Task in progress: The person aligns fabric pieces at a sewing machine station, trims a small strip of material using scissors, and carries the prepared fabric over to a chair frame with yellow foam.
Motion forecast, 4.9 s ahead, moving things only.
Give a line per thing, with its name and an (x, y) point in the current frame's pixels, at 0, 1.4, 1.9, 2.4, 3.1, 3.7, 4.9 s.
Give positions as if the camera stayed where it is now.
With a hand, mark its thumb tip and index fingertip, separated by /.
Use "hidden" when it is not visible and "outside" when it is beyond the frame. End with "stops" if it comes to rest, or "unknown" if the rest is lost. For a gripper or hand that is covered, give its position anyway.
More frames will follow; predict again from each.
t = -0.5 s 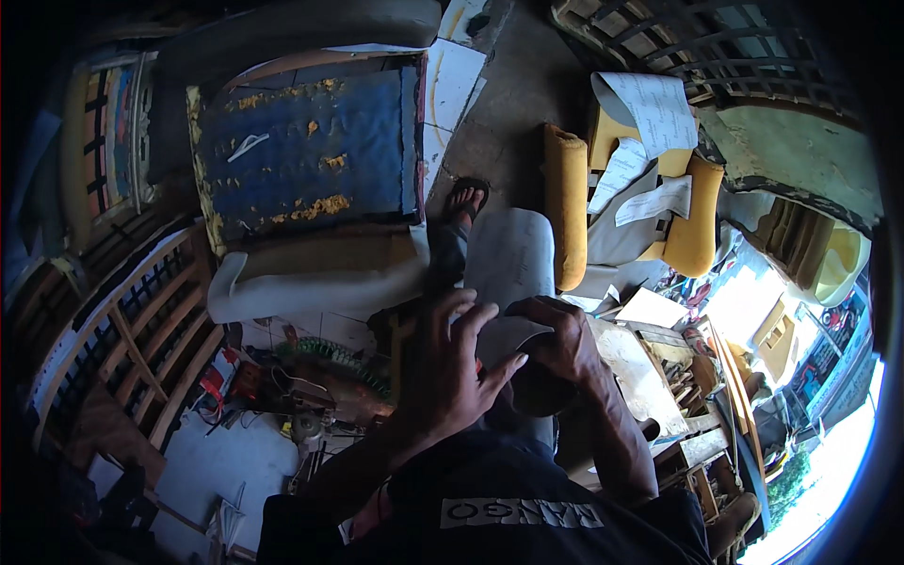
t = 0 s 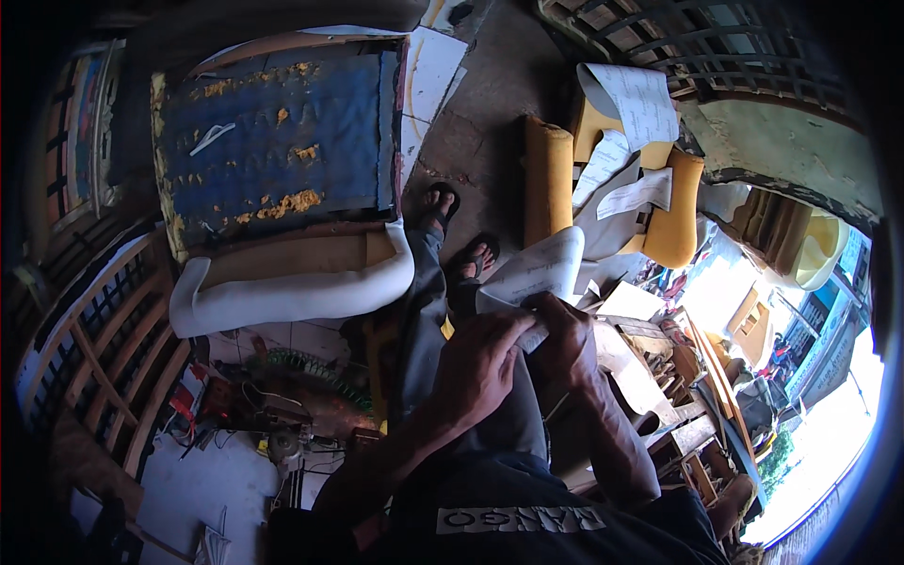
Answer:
grey vinyl panel with white printed backing: (534, 280) (509, 201) (516, 196) (527, 207) (528, 210) (530, 203) (495, 192)
left hand: (520, 342)/(531, 308) (509, 112)/(510, 108) (526, 117)/(527, 110) (541, 107)/(545, 106) (546, 93)/(550, 86) (543, 97)/(545, 95) (607, 79)/(618, 62)
right hand: (522, 329)/(529, 303) (527, 285)/(535, 280) (530, 286)/(540, 283) (538, 289)/(549, 287) (542, 279)/(546, 280) (543, 282)/(545, 283) (545, 281)/(557, 278)

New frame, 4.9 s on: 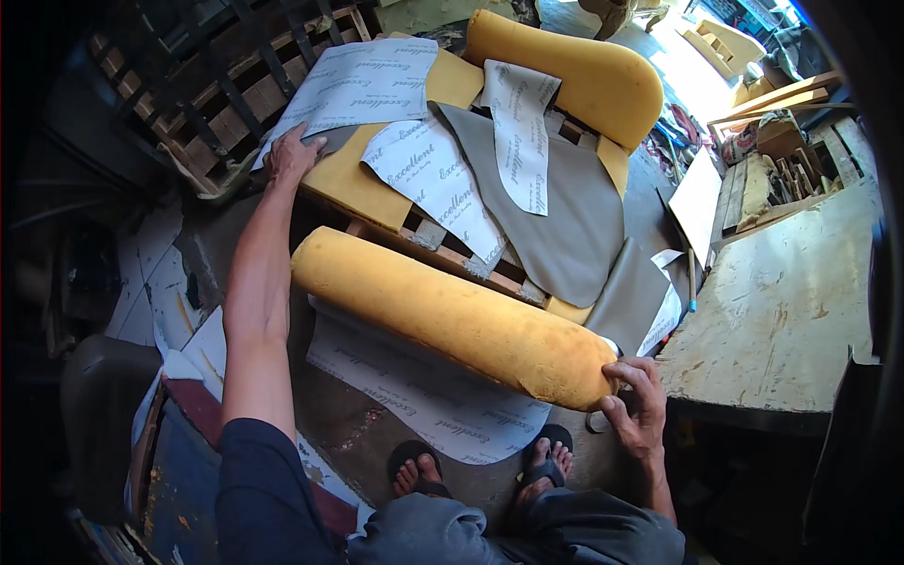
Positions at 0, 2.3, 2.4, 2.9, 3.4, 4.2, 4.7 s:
grey vinyl panel with white printed backing: (424, 393) (424, 393) (424, 393) (424, 393) (424, 393) (424, 393) (441, 204)
curved grey vinyl piece with white backing: (562, 229) (69, 453) (109, 509) outside outside outside (293, 522)
right hand: (601, 395)/(611, 365) (106, 411)/(98, 366) (165, 511)/(153, 494) outside (494, 389)/(487, 365) (488, 426)/(469, 409) (586, 41)/outside

